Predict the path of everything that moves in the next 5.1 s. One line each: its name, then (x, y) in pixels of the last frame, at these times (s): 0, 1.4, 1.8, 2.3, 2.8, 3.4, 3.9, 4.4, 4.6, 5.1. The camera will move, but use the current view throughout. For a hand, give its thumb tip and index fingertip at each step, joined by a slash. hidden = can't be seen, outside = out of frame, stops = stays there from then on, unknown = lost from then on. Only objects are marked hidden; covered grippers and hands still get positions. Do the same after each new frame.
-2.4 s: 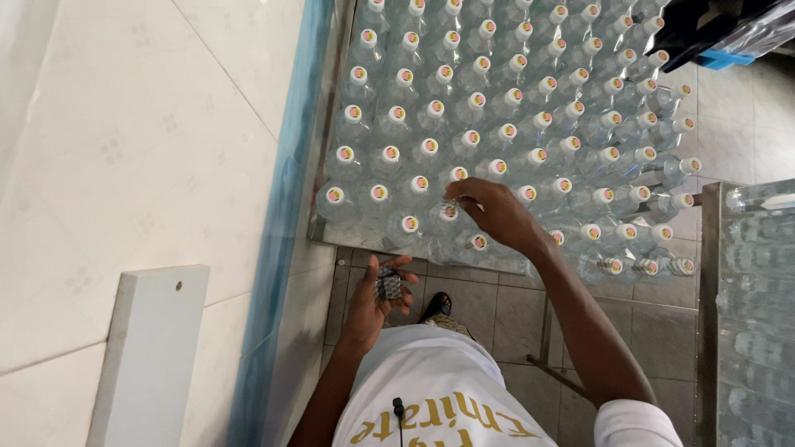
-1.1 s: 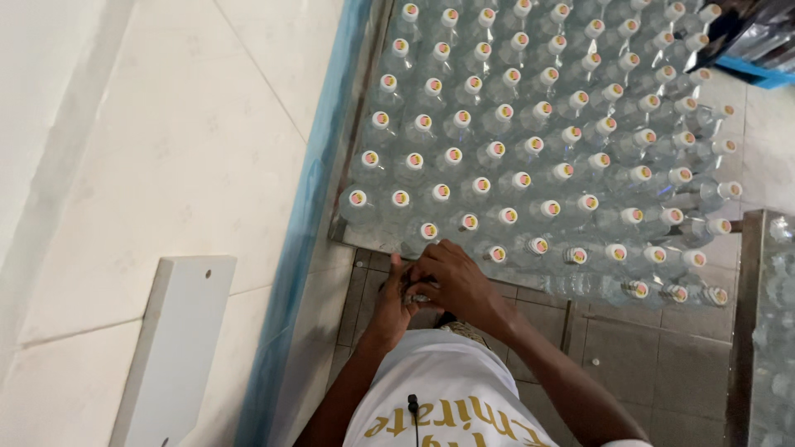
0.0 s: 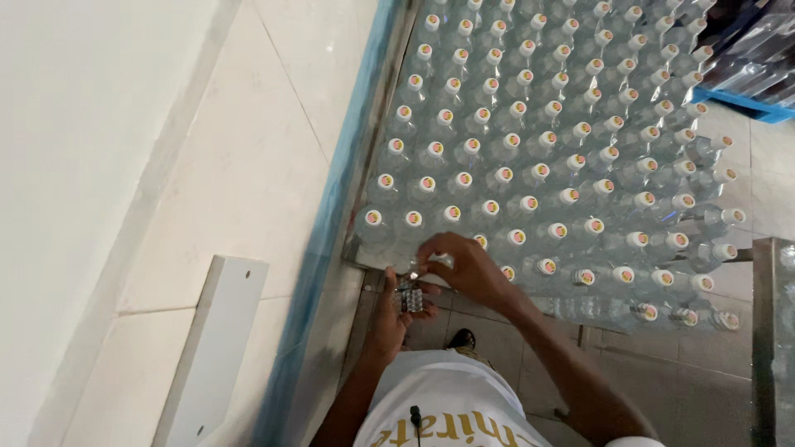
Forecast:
stack of clear printed shrink seals: (412, 299) (396, 298) (396, 299) (397, 295) (402, 304) (382, 304) stops
clear shrink seal: (414, 269) (415, 216) stops
left hand: (394, 262)/(422, 264) (374, 275)/(415, 273) (375, 275)/(416, 274) (371, 267)/(410, 262) (379, 269)/(419, 280) (358, 282)/(398, 273) stops
right hand: (419, 269)/(420, 262) (417, 229)/(409, 207) (419, 227)/(407, 213) (392, 291)/(391, 277) (399, 293)/(400, 282) (368, 206)/(364, 202) (367, 215)/(369, 216) (373, 207)/(375, 211) (369, 208)/(373, 208) (370, 213)/(379, 211)

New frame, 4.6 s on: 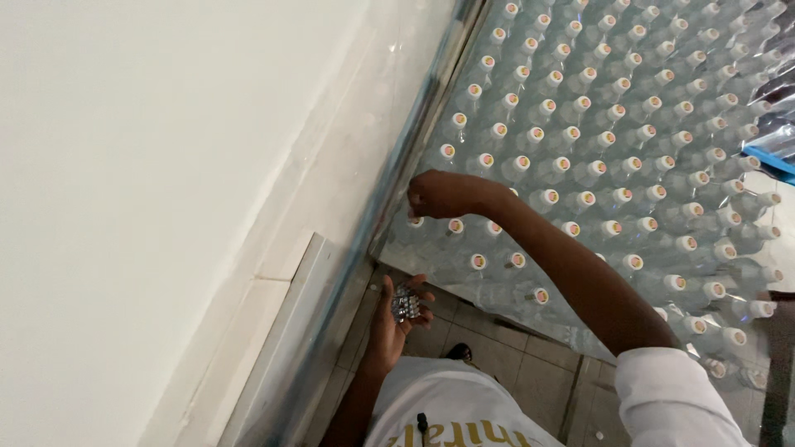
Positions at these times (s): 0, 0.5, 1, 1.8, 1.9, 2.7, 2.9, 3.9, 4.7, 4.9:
stack of clear printed shrink seals: (406, 305) (406, 305) (405, 306) (406, 308) (406, 308) (413, 303) (421, 306) stops
left hand: (385, 279)/(424, 279) (385, 280)/(423, 279) (384, 280)/(423, 279) (386, 283)/(423, 282) (387, 282)/(424, 282) (390, 270)/(432, 274) (408, 277)/(444, 288) (407, 283)/(448, 286) stops
right hand: (415, 209)/(418, 210) (416, 215)/(425, 214) (411, 228)/(420, 215) (420, 231)/(403, 205) (424, 236)/(412, 221) (424, 315)/(422, 294) (430, 317)/(437, 300) (509, 214)/(508, 213) (508, 220)/(522, 218) (509, 220)/(522, 222)

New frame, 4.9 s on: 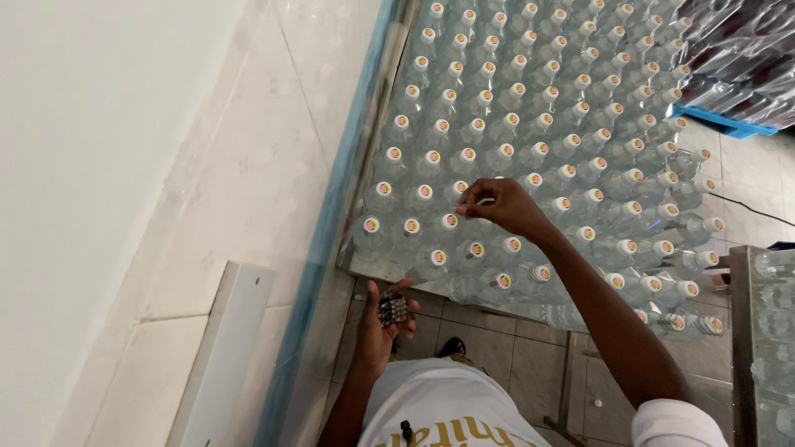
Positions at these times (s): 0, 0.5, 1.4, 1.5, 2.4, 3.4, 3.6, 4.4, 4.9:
stack of clear printed shrink seals: (393, 309) (388, 311) (387, 309) (388, 308) (416, 309) (462, 300) (478, 299) (467, 307) (446, 285)
clear shrink seal: (457, 209) (451, 214) (451, 221) stops
clear shrink seal: hidden hidden hidden hidden hidden (490, 285) (510, 285) (525, 240) (516, 239)
left hand: (370, 286)/(412, 282) (366, 286)/(408, 281) (365, 282)/(405, 282) (365, 281)/(407, 281) (407, 271)/(443, 279) (448, 268)/(487, 277) (464, 269)/(501, 281) (447, 282)/(486, 284) (426, 257)/(469, 264)
right hand: (458, 212)/(470, 211) (452, 220)/(457, 216) (448, 235)/(441, 209) (451, 238)/(444, 219) (419, 308)/(424, 297) (503, 285)/(495, 278) (512, 293)/(514, 291) (523, 241)/(523, 238) (512, 232)/(516, 237)

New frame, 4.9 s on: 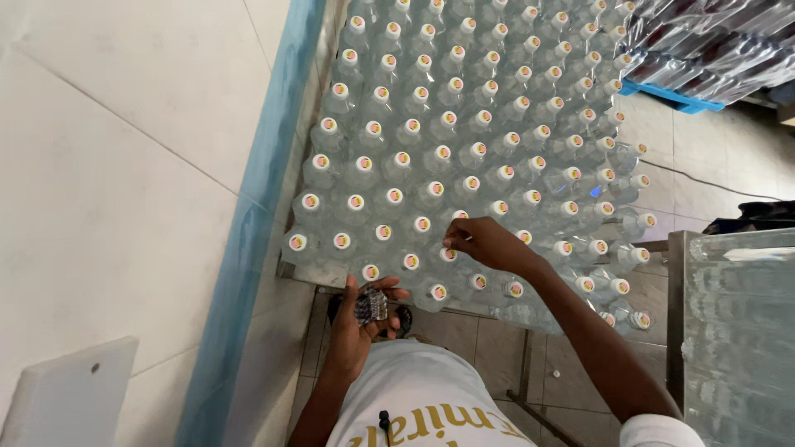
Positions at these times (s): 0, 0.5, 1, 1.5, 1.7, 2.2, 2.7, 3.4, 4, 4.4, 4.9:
stack of clear printed shrink seals: (371, 307) (362, 299) (371, 298) (375, 293) (375, 295) (386, 284) (408, 294) (412, 293) (409, 294) (402, 294) (400, 293)
clear shrink seal: hidden hidden hidden hidden hidden hidden hidden (441, 284) (498, 236) (494, 242) (491, 246)
left hand: (349, 279)/(397, 281) (341, 272)/(390, 276) (349, 271)/(398, 277) (356, 266)/(403, 272) (357, 266)/(401, 273) (368, 253)/(413, 256) (398, 256)/(435, 275) (404, 259)/(438, 270) (400, 266)/(437, 274) (391, 264)/(428, 271) (387, 261)/(425, 271)
right hand: (444, 243)/(450, 246) (446, 262)/(452, 258) (449, 266)/(442, 250) (441, 270)/(439, 249) (442, 275)/(436, 242) (436, 280)/(433, 265) (415, 288)/(415, 270) (451, 284)/(449, 270) (502, 234)/(496, 230) (505, 242)/(494, 238) (492, 257)/(494, 248)

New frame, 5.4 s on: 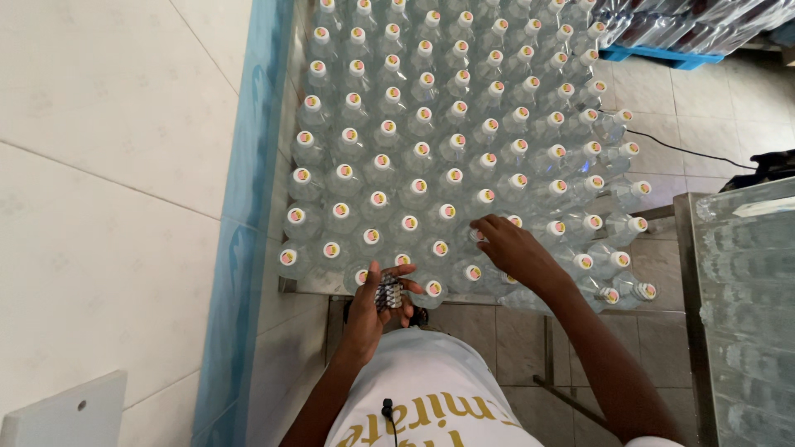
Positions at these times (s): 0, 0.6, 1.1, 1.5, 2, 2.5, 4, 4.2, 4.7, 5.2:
stack of clear printed shrink seals: (389, 293) (391, 292) (400, 296) (411, 298) (419, 297) (436, 299) (447, 313) (445, 308) (445, 311) (464, 334)
clear shrink seal: hidden hidden hidden (420, 299) (501, 266) (556, 258) (548, 264) stops
left hand: (372, 263)/(413, 268) (370, 258)/(417, 261) (388, 258)/(423, 277) (397, 260)/(434, 277) (405, 263)/(445, 270) (423, 267)/(460, 278) (434, 285)/(468, 291) (432, 279)/(467, 286) (436, 276)/(477, 286) (460, 299)/(493, 317)
right hand: (479, 249)/(476, 233) (423, 288)/(423, 276) (400, 304)/(409, 290) (415, 296)/(418, 277) (505, 274)/(510, 270) (568, 255)/(555, 247) (553, 279)/(543, 252) (546, 279)/(538, 259) (464, 324)/(469, 302) (477, 329)/(475, 323)

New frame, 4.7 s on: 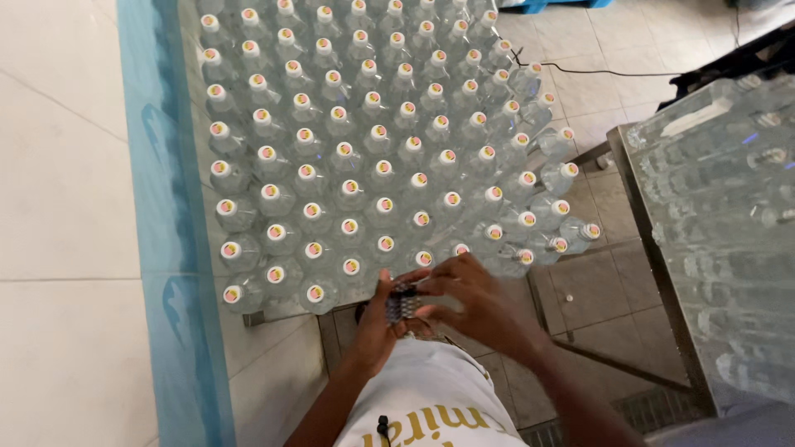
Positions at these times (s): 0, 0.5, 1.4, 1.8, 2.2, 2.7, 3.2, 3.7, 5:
stack of clear printed shrink seals: (401, 305) (425, 323) (477, 291) (474, 278) (465, 275) (464, 275) (463, 279) (479, 282) (488, 277)
clear shrink seal: hidden hidden (541, 207) (536, 212) (538, 213) (530, 219) stops
left hand: (383, 274)/(429, 272) (411, 290)/(452, 297) (460, 264)/(492, 262) (457, 253)/(489, 251) (449, 248)/(482, 249) (449, 249)/(482, 252) (443, 249)/(479, 246) (464, 249)/(499, 266) (483, 249)/(504, 254)
right hand: (420, 314)/(420, 291) (437, 314)/(433, 309) (548, 205)/(539, 200) (542, 209)/(528, 208) (549, 214)/(537, 205) (539, 231)/(519, 212) (497, 274)/(489, 259) (481, 274)/(479, 269) (579, 204)/(573, 190)

